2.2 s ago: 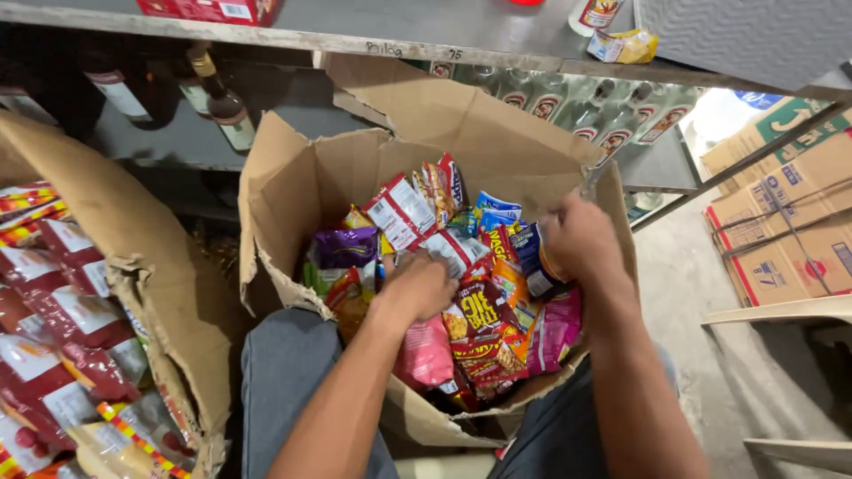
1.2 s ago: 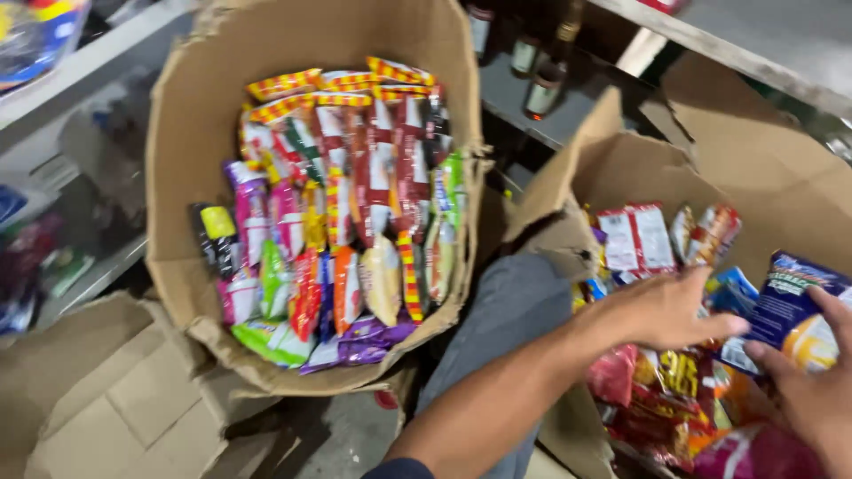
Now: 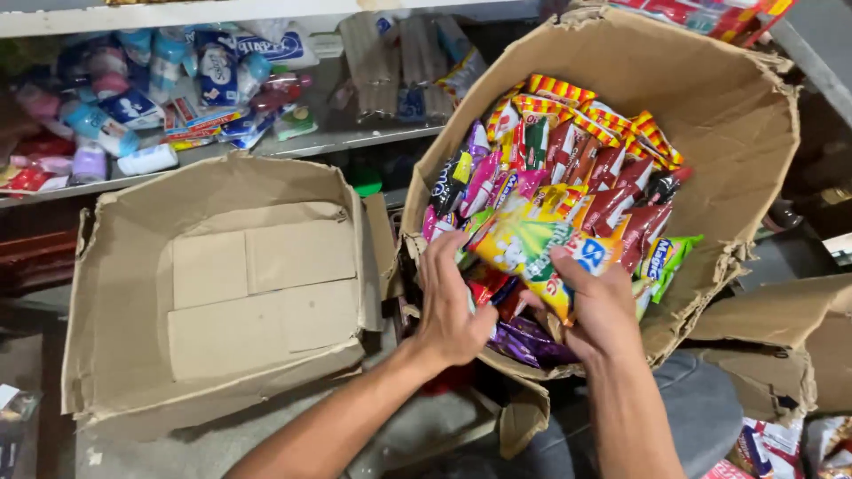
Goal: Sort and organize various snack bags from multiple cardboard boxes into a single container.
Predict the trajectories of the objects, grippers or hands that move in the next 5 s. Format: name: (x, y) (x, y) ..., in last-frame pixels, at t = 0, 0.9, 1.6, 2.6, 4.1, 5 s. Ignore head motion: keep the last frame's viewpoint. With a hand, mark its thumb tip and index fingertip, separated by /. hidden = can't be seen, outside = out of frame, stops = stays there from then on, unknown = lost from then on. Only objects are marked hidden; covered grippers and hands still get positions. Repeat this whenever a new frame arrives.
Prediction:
blue and yellow snack bags bunch: (543, 250) (472, 221) (415, 223) (425, 243) stops
left hand: (481, 296)/(468, 235) (528, 285)/(507, 259) (513, 276)/(487, 252) (629, 367)/(619, 348) (554, 319)/(549, 312) (546, 321)/(536, 297)
right hand: (553, 252)/(545, 238) (477, 213)/(510, 182) (402, 234)/(440, 202) (634, 320)/(684, 308) (577, 311)/(612, 306) (578, 318)/(625, 302)

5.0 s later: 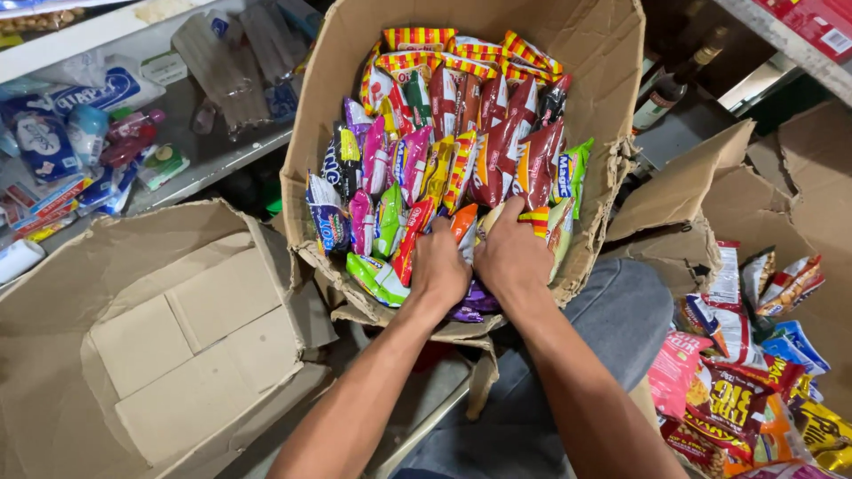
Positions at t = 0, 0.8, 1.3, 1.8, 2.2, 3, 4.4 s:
left hand: (458, 254)/(444, 236) (431, 265)/(433, 253) (419, 269)/(406, 249) (424, 249)/(406, 217) (439, 252)/(426, 219) (365, 216)/(369, 216) (375, 231)/(369, 217)
right hand: (483, 242)/(517, 214) (464, 233)/(483, 223) (423, 237)/(451, 240) (435, 240)/(455, 238) (437, 232)/(459, 235) (392, 238)/(402, 235) (391, 240)/(402, 239)

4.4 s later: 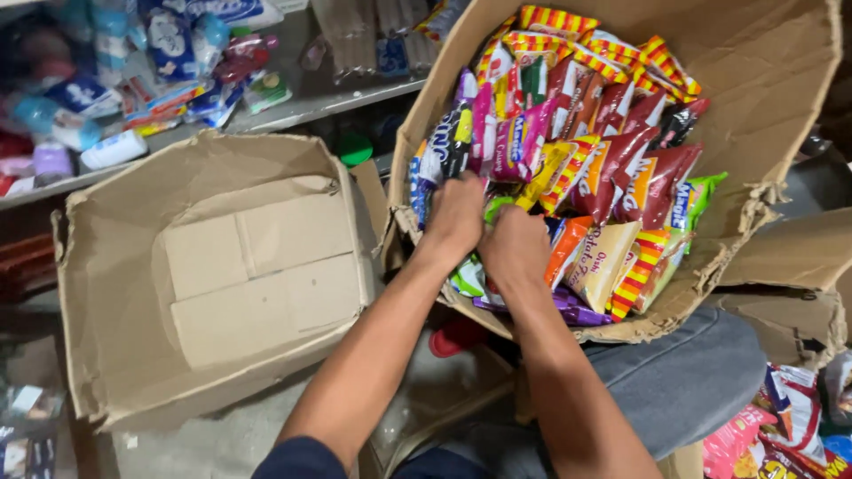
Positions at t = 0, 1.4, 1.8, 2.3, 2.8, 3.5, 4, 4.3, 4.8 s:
left hand: (470, 212)/(468, 196) (406, 191)/(398, 181) (425, 179)/(405, 168) (490, 77)/(472, 55) (499, 123)/(486, 128) (513, 105)/(502, 80) (619, 287)/(631, 236) (612, 282)/(621, 206) (640, 156)/(618, 138)
right hand: (487, 224)/(497, 226) (466, 219)/(481, 200) (468, 218)/(482, 202) (555, 107)/(581, 102) (497, 137)/(513, 127) (618, 106)/(609, 108) (641, 286)/(642, 229) (628, 322)/(663, 236) (705, 154)/(709, 151)

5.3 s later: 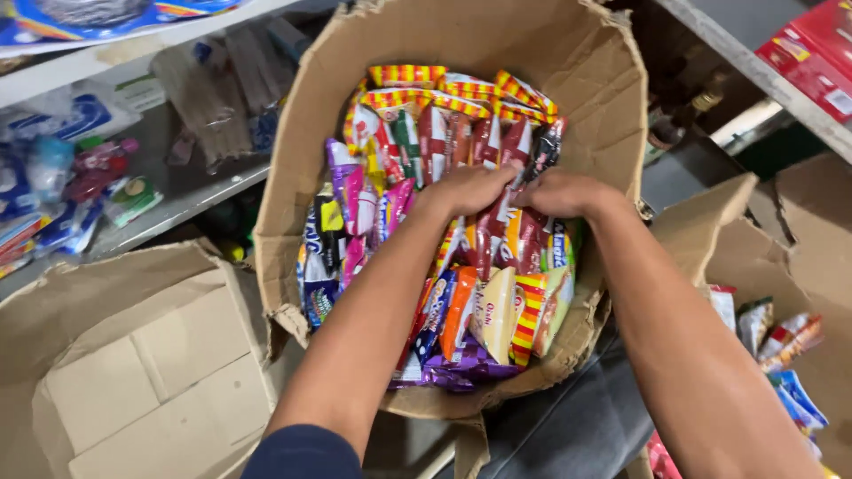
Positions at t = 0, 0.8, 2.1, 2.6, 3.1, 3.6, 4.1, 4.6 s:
blue and yellow snack bags bunch: (317, 290) (317, 290) (299, 247) (305, 259) stops
left hand: (518, 162)/(497, 183) (403, 152)/(380, 166) (344, 259)/(347, 266) (315, 310)/(332, 303) (341, 321)/(338, 325) (350, 333)/(351, 330) (315, 284)/(297, 294) (347, 284)/(350, 281)
right hand: (513, 201)/(522, 205) (443, 181)/(455, 168) (355, 220)/(351, 193) (359, 229)/(347, 207) (385, 296)/(380, 265) (385, 290)/(381, 259) (416, 242)/(421, 216) (351, 212)/(351, 175)

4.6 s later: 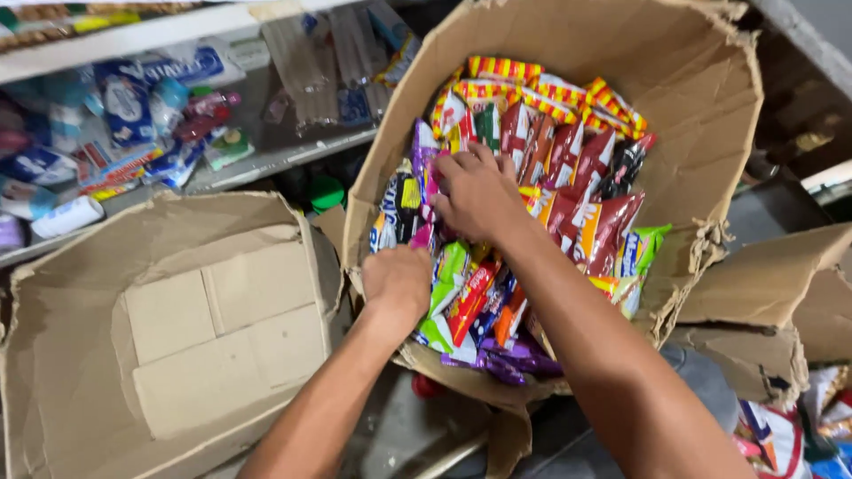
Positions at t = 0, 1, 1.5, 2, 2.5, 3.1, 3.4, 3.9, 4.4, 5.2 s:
left hand: (415, 273)/(417, 271) (399, 243)/(400, 233) (453, 164)/(445, 166) (464, 183)/(448, 182) (456, 160)/(446, 159) (734, 267)/(736, 193) outside outside outside outside
right hand: (433, 201)/(438, 163) (443, 192)/(437, 177) (514, 181)/(509, 163) (462, 204)/(479, 170) (524, 235)/(533, 198) (738, 285)/(685, 230) outside outside outside outside

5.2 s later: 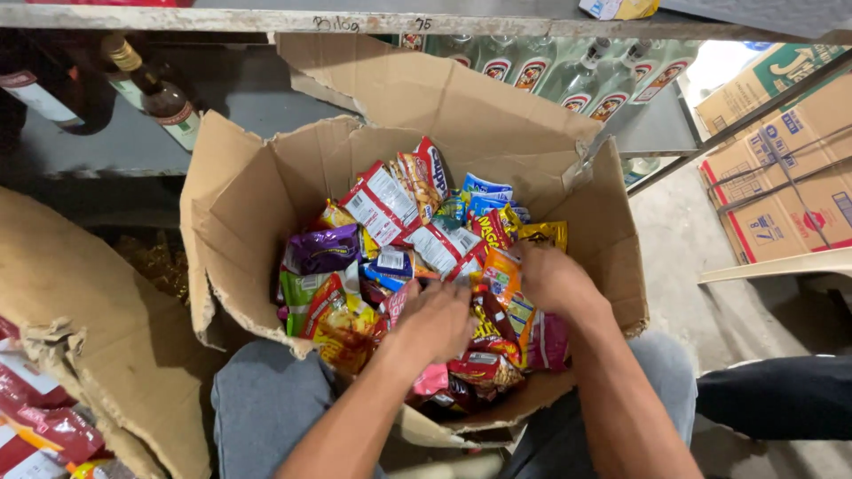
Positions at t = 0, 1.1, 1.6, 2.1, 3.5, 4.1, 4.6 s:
red Nagaraya cracker nut bag: (445, 247) (446, 244) (447, 264) (455, 254) (425, 235) (442, 259) (417, 304)
left hand: (470, 320)/(459, 290) (437, 250)/(419, 233) (432, 237)/(422, 236) (453, 294)/(427, 247) (342, 236)/(354, 226) (421, 309)/(426, 262) (359, 409)/(346, 349)
right hand: (524, 278)/(519, 256) (458, 253)/(467, 226) (447, 276)/(455, 253) (468, 287)/(467, 247) (439, 315)/(442, 275) (499, 270)/(481, 247) (473, 363)/(429, 315)

